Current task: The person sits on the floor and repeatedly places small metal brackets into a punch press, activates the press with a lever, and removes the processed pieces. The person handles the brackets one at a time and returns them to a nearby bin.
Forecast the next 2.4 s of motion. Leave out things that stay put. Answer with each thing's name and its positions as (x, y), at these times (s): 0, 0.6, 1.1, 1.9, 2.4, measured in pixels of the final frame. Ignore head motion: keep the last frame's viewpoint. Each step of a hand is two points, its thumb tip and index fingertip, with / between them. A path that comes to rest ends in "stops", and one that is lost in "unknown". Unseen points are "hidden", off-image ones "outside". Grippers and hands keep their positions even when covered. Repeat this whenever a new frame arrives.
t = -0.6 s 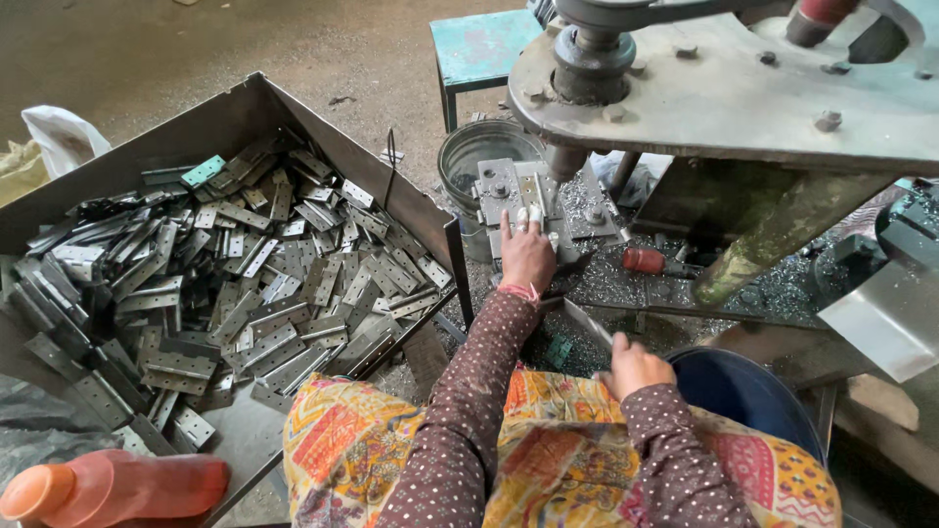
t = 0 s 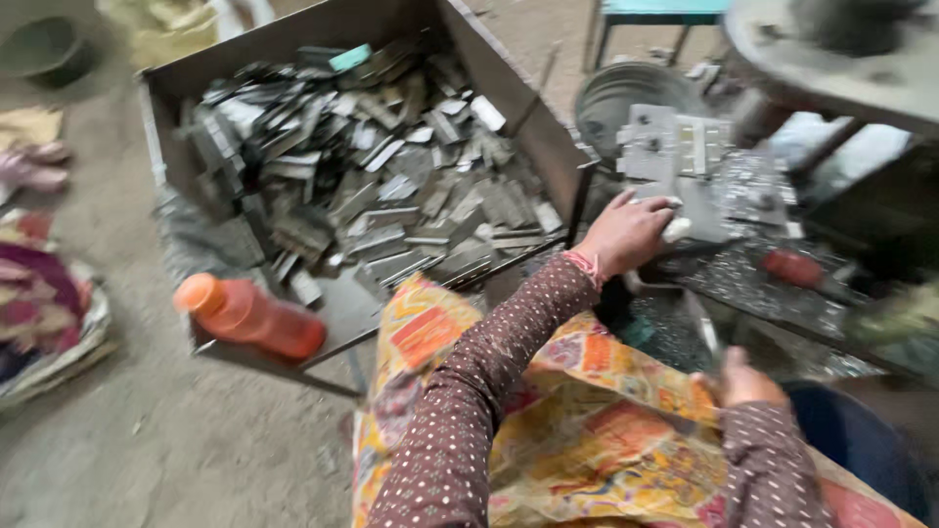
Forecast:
steel hinge with holes: hidden (395, 270) (397, 251) (659, 190) (689, 202)
left hand: (645, 232)/(652, 217) (414, 289)/(418, 270) (401, 246)/(399, 240) (650, 225)/(659, 190) (699, 237)/(692, 215)
right hand: (706, 361)/(731, 362) (751, 345)/(774, 353) (736, 339)/(762, 353) (720, 339)/(741, 345) (724, 341)/(746, 344)

